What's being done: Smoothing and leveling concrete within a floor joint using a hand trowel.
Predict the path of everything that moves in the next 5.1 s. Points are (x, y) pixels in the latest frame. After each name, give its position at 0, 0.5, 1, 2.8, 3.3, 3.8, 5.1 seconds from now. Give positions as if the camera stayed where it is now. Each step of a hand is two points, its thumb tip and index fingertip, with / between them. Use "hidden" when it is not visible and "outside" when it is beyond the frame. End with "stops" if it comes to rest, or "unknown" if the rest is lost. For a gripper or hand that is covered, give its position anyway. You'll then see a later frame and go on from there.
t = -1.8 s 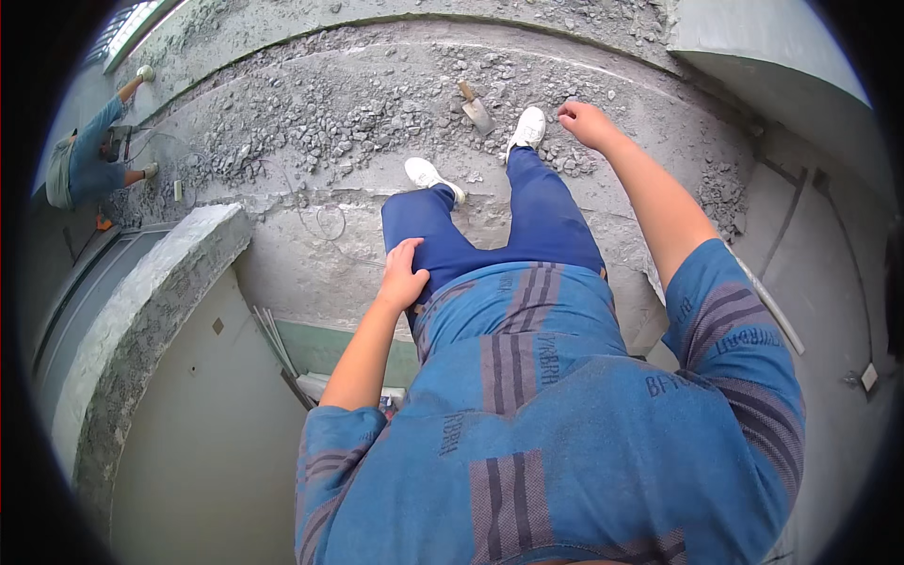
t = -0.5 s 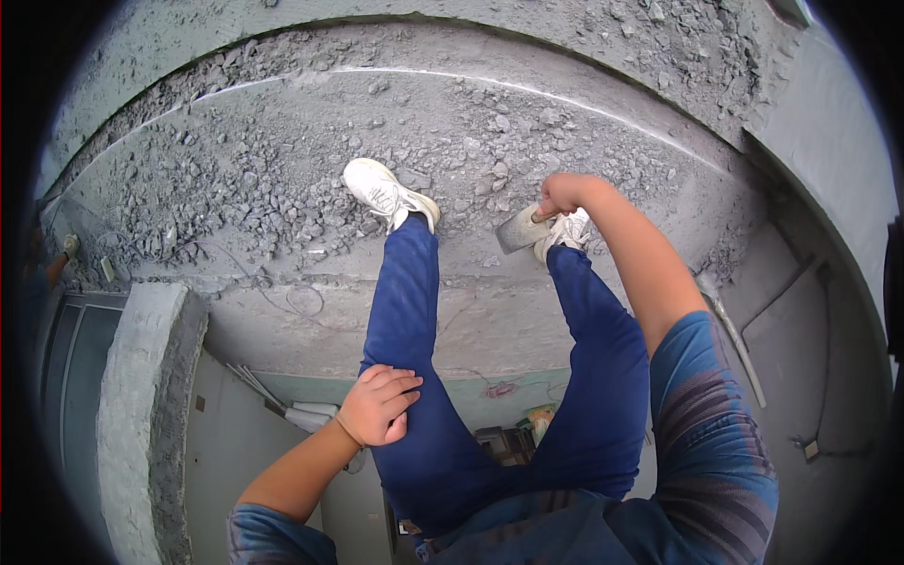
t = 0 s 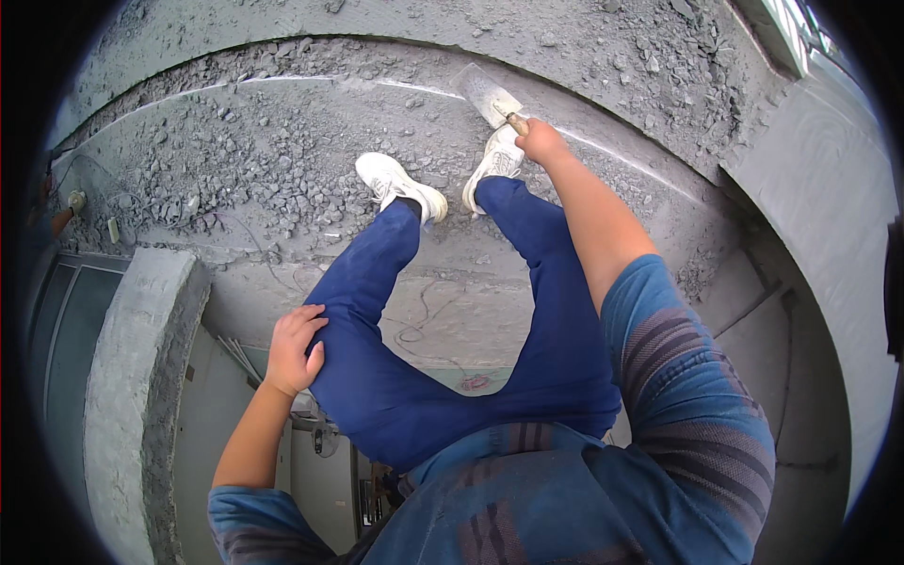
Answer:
steel hand trowel with wooden handle: (499, 106) (483, 79) (449, 72) (352, 23) (406, 60) (380, 50) (369, 54)
left hand: (325, 348)/(326, 325) (279, 316)/(273, 290) (303, 340)/(293, 312) (318, 335)/(307, 312) (318, 335)/(308, 312) (319, 351)/(312, 332) (329, 360)/(319, 339)
right hand: (518, 144)/(526, 136) (498, 98)/(517, 96) (466, 85)/(486, 82) (351, 22)/(369, 36) (425, 69)/(447, 67) (388, 59)/(411, 52) (378, 65)/(397, 55)

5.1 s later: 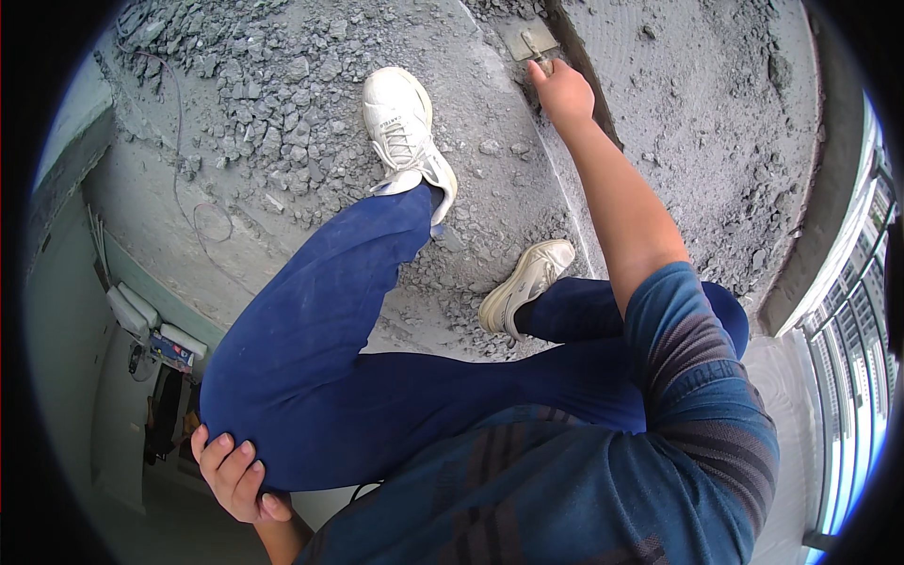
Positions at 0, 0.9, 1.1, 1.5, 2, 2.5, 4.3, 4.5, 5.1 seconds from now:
steel hand trowel with wooden handle: (530, 42) (533, 40) (525, 36) (501, 4) outside outside outside (364, 4) (544, 72)
left hand: (267, 496)/(254, 461) (271, 490)/(255, 456) (267, 490)/(252, 459) (266, 480)/(252, 456) (264, 474)/(250, 447) (277, 485)/(258, 446) (277, 476)/(265, 452) (283, 475)/(269, 448) (160, 375)/(162, 325)
right hand: (529, 66)/(551, 75) (531, 56)/(551, 73) (523, 56)/(543, 69) (498, 11)/(515, 22) outside (387, 35)/(411, 30) (492, 16)/(513, 31) (372, 40)/(401, 35) (541, 114)/(560, 122)

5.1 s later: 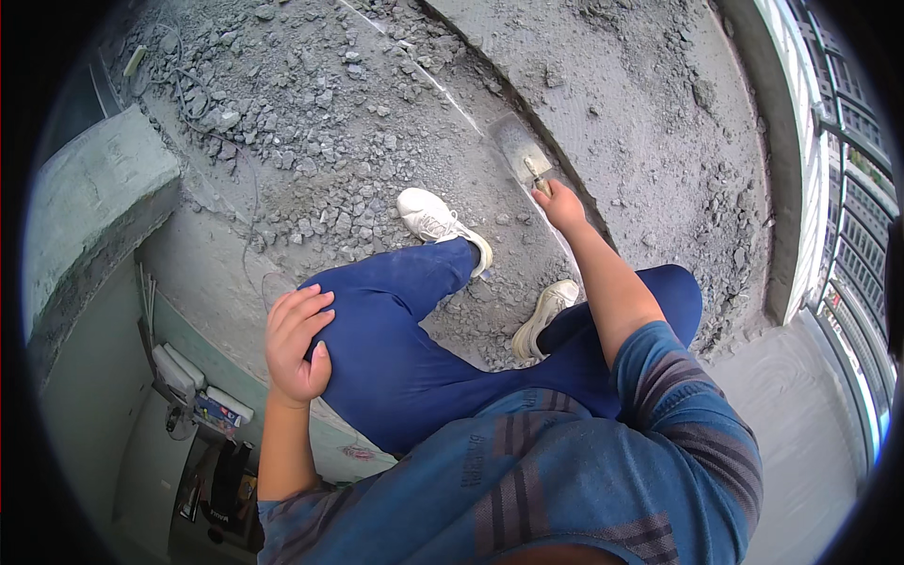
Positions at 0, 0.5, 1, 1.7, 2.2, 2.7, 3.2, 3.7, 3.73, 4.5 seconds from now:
steel hand trowel with wooden handle: (528, 160) (517, 137) (489, 105) (482, 94) (437, 48) (371, 76) (468, 59) (476, 63) (473, 61) (456, 68)
left hand: (324, 342)/(324, 316) (272, 274)/(277, 256) (268, 321)/(269, 306) (271, 340)/(271, 327) (273, 336)/(273, 325) (275, 338)/(274, 325) (269, 335)/(270, 321) (269, 322)/(268, 309) (269, 323)/(268, 309) (272, 315)/(272, 302)
right hand: (531, 190)/(546, 193) (521, 164)/(534, 167) (491, 127)/(506, 132) (483, 113)/(499, 117) (440, 64)/(458, 67) (397, 106)/(411, 97) (462, 95)/(477, 90) (475, 95)/(490, 91) (472, 94)/(486, 90) (449, 94)/(458, 94)

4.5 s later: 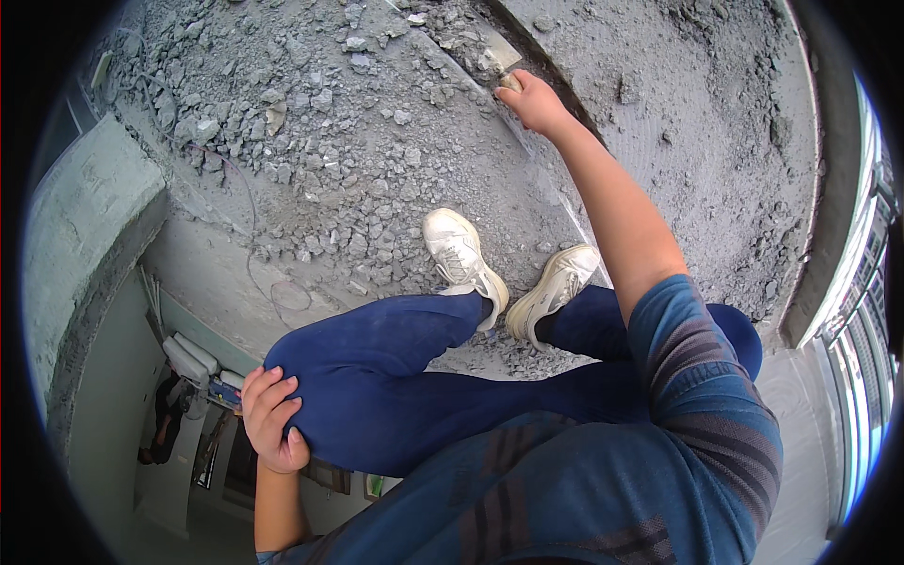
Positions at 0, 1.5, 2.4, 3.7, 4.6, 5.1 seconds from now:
steel hand trowel with wooden handle: (499, 58) (522, 95) (497, 68) (532, 95) (514, 53) (493, 52)
right hand: (489, 93)/(500, 91) (524, 133)/(540, 130) (504, 109)/(519, 105) (529, 119)/(538, 138) (508, 91)/(525, 95) (495, 82)/(512, 83)

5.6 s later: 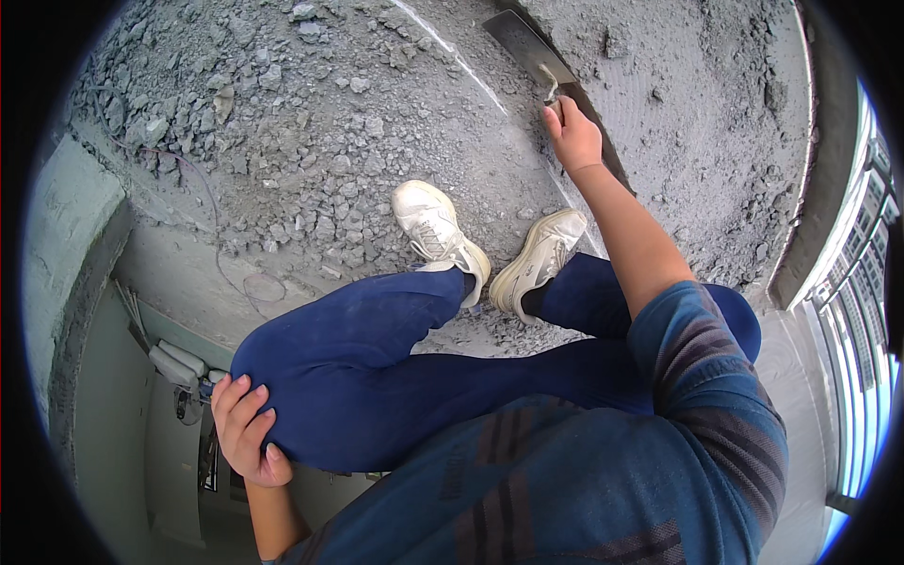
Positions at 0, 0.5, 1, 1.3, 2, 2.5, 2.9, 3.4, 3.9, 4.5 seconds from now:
steel hand trowel with wooden handle: (541, 65) (534, 85) (531, 78) (518, 82) (433, 81) (465, 44) hidden outside outside outside
left hand: (277, 444)/(268, 416) (272, 443)/(261, 408) (276, 445)/(265, 415) (280, 447)/(270, 418) (282, 438)/(272, 405) (244, 378)/(236, 347) (287, 275)/(279, 253) (366, 125)/(343, 123) (412, 135)/(387, 130) (442, 143)/(420, 137)
right hand: (543, 112)/(557, 105) (532, 127)/(546, 126) (532, 116)/(541, 119) (525, 125)/(535, 128) (457, 117)/(475, 115) (483, 100)/(505, 88) outside outside outside outside

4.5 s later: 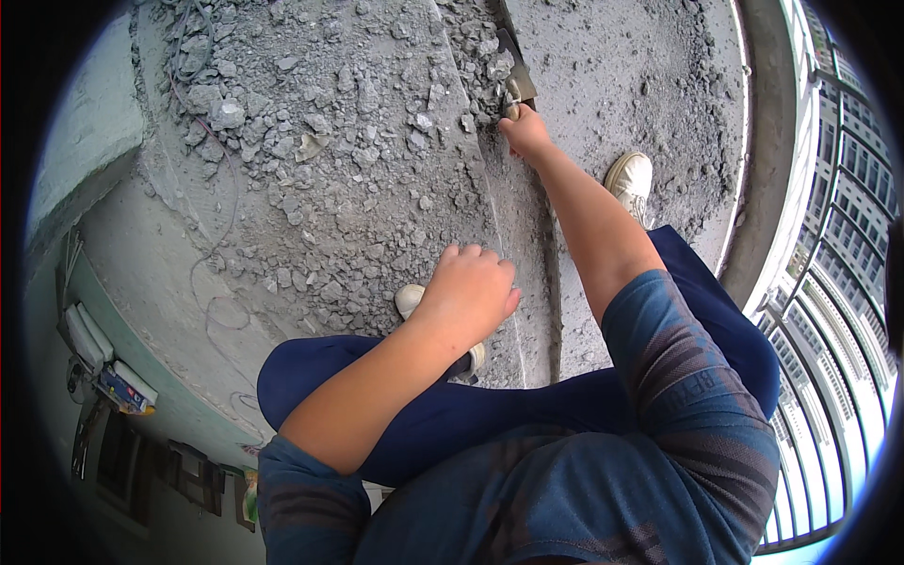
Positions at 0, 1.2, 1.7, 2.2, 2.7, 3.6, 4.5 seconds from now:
steel hand trowel with wooden handle: (516, 79) (537, 101) (520, 113) (510, 131) (415, 124) (506, 99) (411, 122)
right hand: (498, 124)/(505, 120) (519, 138)/(536, 143) (496, 155)/(511, 155) (496, 163)/(500, 165) (450, 175)/(459, 162) (486, 136)/(495, 134) (447, 169)/(453, 153)

